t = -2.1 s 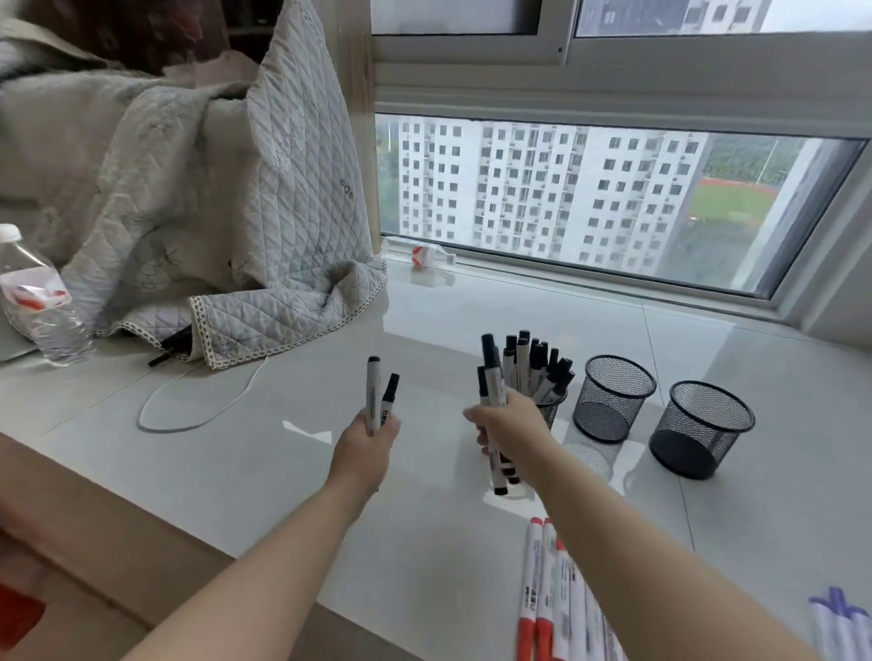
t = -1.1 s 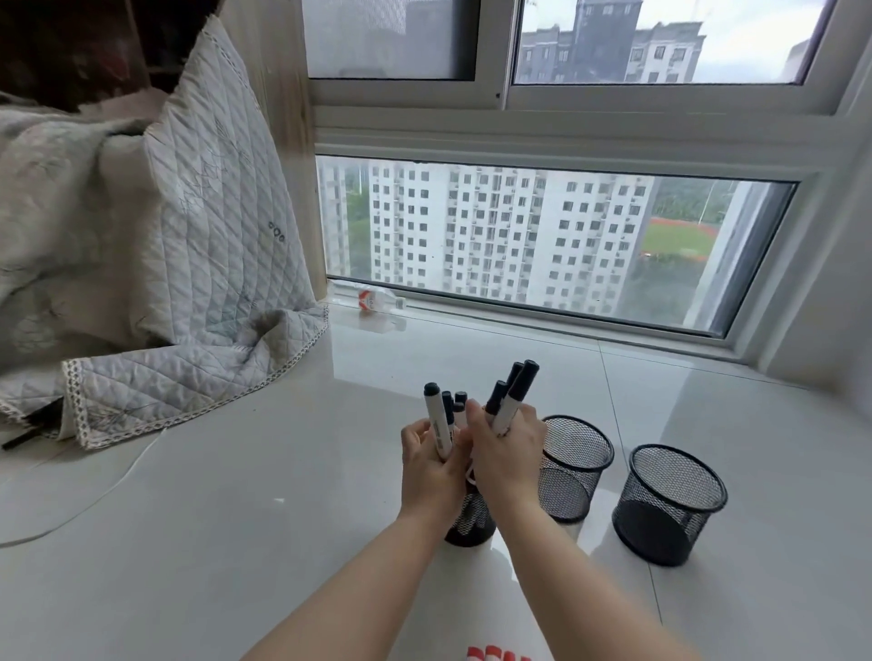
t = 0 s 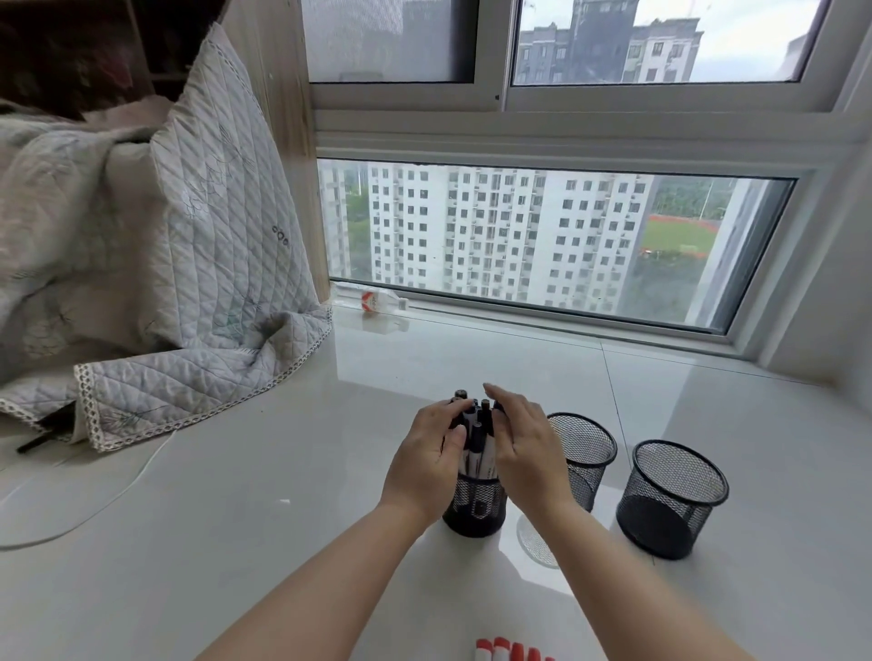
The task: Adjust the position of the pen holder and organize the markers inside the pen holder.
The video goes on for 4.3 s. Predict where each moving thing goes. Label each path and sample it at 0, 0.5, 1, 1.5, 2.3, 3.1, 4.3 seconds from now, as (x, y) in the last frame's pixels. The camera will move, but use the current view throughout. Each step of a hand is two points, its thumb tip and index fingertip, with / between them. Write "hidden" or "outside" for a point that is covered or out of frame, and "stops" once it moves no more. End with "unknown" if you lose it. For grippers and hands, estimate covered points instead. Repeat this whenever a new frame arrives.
pair of red-capped markers: (490, 651) (490, 651) (490, 651) (490, 651) (474, 648) (439, 640) (552, 396)
bunch of red-capped markers: hidden hidden outside outside outside (626, 660) (658, 390)
left hand: (458, 425)/(477, 401) (452, 436)/(472, 412) (447, 465)/(447, 420) (451, 649)/(442, 602) outside/(459, 652) outside (585, 374)/(593, 394)
right hand: (494, 412)/(482, 385) (485, 449)/(473, 417) (493, 484)/(486, 423) outside/(620, 652) outside outside (641, 361)/(651, 375)

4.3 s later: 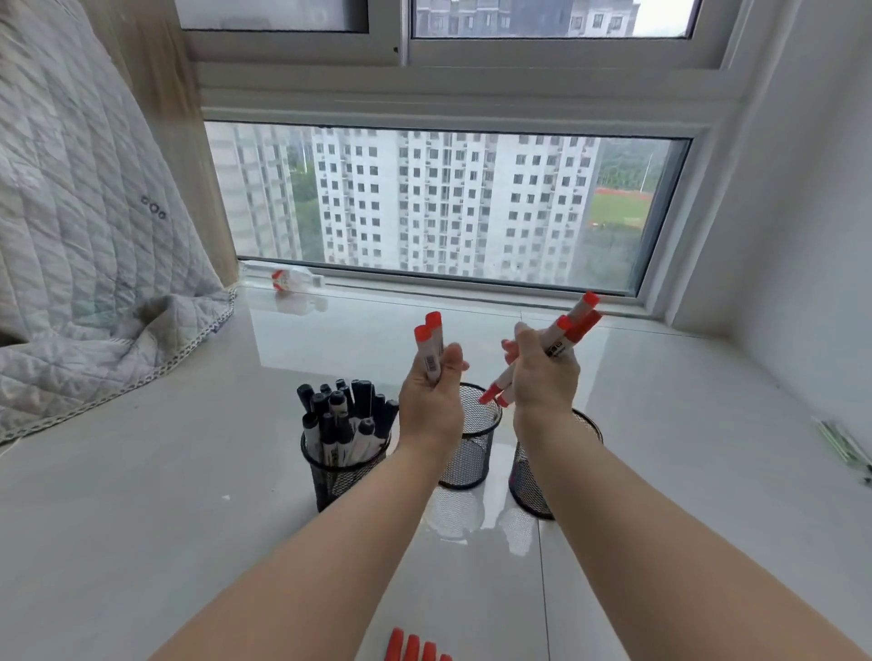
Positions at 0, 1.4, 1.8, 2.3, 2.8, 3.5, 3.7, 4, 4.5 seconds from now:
black mesh pen holder: (470, 436) (465, 515) (465, 527) stops
pair of red-capped markers: (433, 365) (428, 454) (450, 493) hidden hidden hidden hidden hidden hidden
bunch of red-capped markers: (540, 352) (483, 481) (485, 480) hidden hidden hidden hidden hidden hidden
bunch of red-capped markers: (411, 647) (411, 647) (411, 647) (411, 647) outside (382, 628) (371, 600) (397, 503) (430, 399)
pair of red-capped markers: outside outside outside outside outside (483, 649) (514, 616) (558, 559) (554, 424)
left hand: (455, 340)/(465, 360) (444, 432)/(443, 445) (422, 485)/(405, 460) outside/(373, 621) outside/(368, 651) outside outside/(327, 652) (396, 548)/(377, 568) (454, 385)/(444, 406)
right hand: (516, 323)/(524, 336) (464, 440)/(473, 440) (491, 461)/(513, 430) outside/(493, 652) outside outside outside (537, 568)/(532, 565) (562, 382)/(526, 421)

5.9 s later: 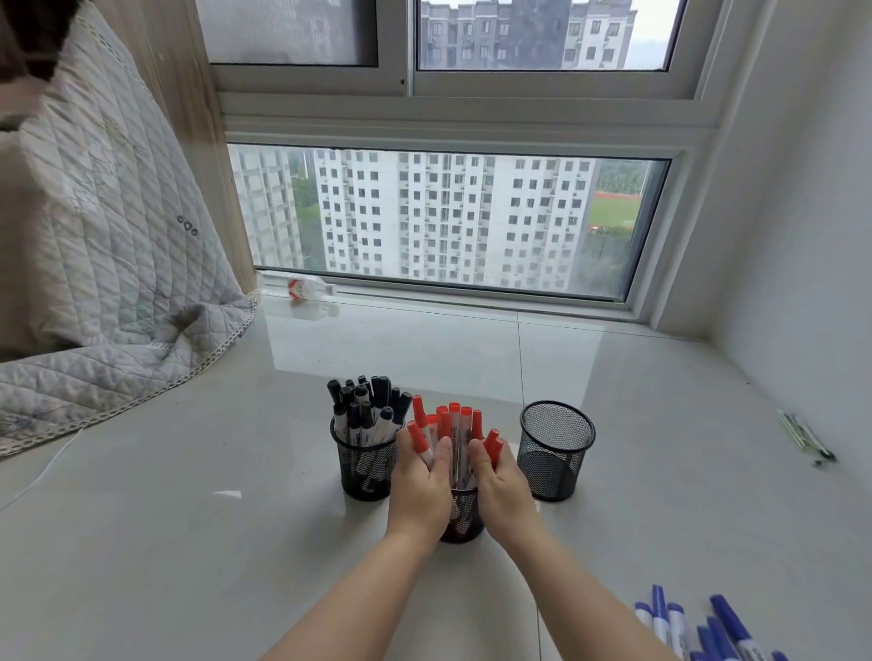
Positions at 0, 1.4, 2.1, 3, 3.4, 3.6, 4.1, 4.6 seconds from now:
bunch of blue-capped markers: (659, 620) (659, 620) (619, 621) (603, 630) (565, 616) (559, 573) (542, 379) (530, 399)
pair of blue-capped markers: outside outside outside outside outside (827, 595) (669, 383) (595, 393)
left hand: (447, 436)/(443, 425) outside/(627, 625) (652, 647)/(607, 585) (620, 638)/(596, 649) (591, 626)/(599, 621) (593, 568)/(590, 580) (570, 380)/(572, 387) (547, 388)/(553, 394)
right hand: (469, 438)/(462, 442) outside outside outside outside (797, 616)/(804, 607) (638, 369)/(626, 392) (571, 384)/(552, 397)

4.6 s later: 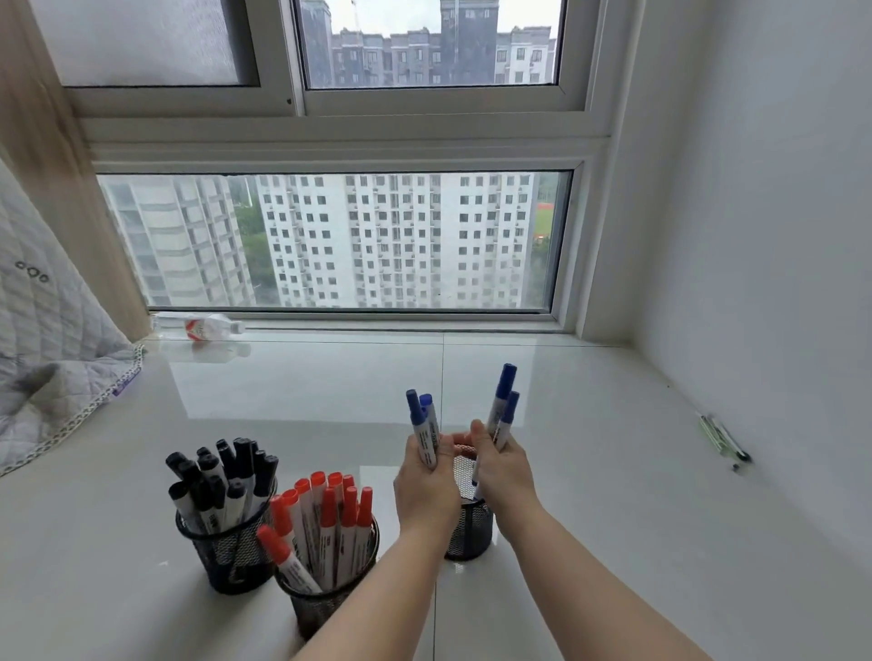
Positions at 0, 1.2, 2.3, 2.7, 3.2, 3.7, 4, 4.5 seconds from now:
black mesh pen holder: (466, 514) (492, 642) stops
bunch of blue-capped markers: (426, 443) (474, 542) hidden hidden hidden hidden hidden hidden
pair of blue-capped markers: (497, 427) (505, 535) hidden hidden hidden hidden hidden hidden
pair of blue-capped markers: outside outside outside outside outside (495, 612) (446, 458) (451, 488)
pair of blue-capped markers: hidden hidden outside outside outside (630, 618) (560, 485) (522, 514)
left hand: (443, 428)/(449, 435) (485, 532)/(428, 479) outside outside outside (550, 655)/outside (483, 468)/(479, 521) (480, 473)/(490, 521)
right hand: (471, 420)/(454, 436) (527, 500)/(527, 495) outside outside outside (617, 638)/(627, 658) (567, 450)/(558, 507) (510, 488)/(509, 539)

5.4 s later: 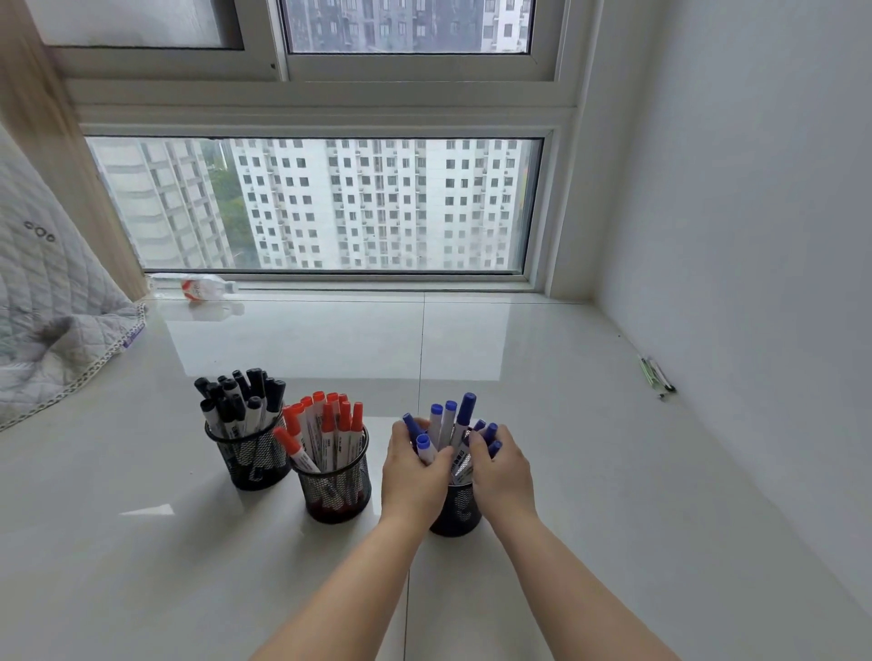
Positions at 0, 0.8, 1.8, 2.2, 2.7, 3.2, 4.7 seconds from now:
black mesh pen holder: (455, 496) (456, 656) outside stops
blue-capped white marker: hidden (417, 568) (407, 591) (340, 553) (335, 537) (341, 521) (368, 586)
blue-capped white marker: hidden (450, 541) (439, 530) (484, 479) (525, 458) (546, 494) (484, 624)
left hand: (448, 447)/(433, 433) (453, 556)/(433, 527) (411, 540)/(396, 551) (303, 518)/(297, 542) (341, 558)/(356, 556) (355, 541)/(390, 555) (384, 567)/(376, 577)
right hand: (473, 429)/(471, 445) (469, 560)/(486, 569) (431, 491)/(440, 482) (515, 432)/(527, 448) (513, 474)/(503, 491) (523, 483)/(496, 508) (507, 601)/(505, 582)

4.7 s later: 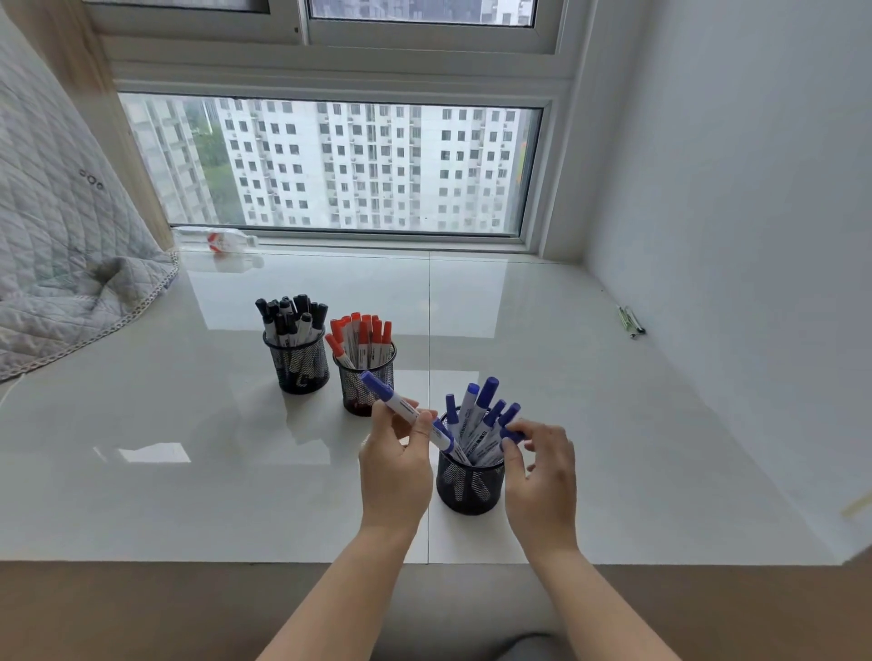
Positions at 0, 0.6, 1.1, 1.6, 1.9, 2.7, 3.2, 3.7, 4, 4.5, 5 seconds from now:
black mesh pen holder: (471, 473) (471, 473) (477, 474) (477, 473) (475, 472) (476, 471) (475, 472) (475, 471) (475, 472) (473, 465) (482, 421)
blue-capped white marker: (414, 417) (455, 449) (463, 463) hidden hidden hidden hidden hidden hidden hidden hidden
blue-capped white marker: (465, 413) (465, 413) (465, 413) (467, 417) (471, 419) (569, 350) (504, 397) (485, 428) (474, 433) hidden hidden
left hand: (424, 408)/(420, 411) (447, 408)/(431, 402) (492, 470)/(434, 405) (502, 467)/(455, 408) (502, 467)/(466, 415) (500, 467)/(460, 416) (498, 465)/(453, 410) (500, 466)/(456, 412) (500, 465)/(452, 409) (436, 478)/(408, 426) (376, 408)/(329, 384)
right hand: (506, 441)/(506, 426) (506, 441)/(507, 435) (519, 384)/(519, 375) (465, 387)/(457, 384) (466, 402)/(464, 396) (535, 355)/(538, 343) (489, 411)/(491, 387) (483, 400)/(476, 358) (476, 404)/(457, 385) (467, 487)/(518, 412) (457, 438)/(494, 405)

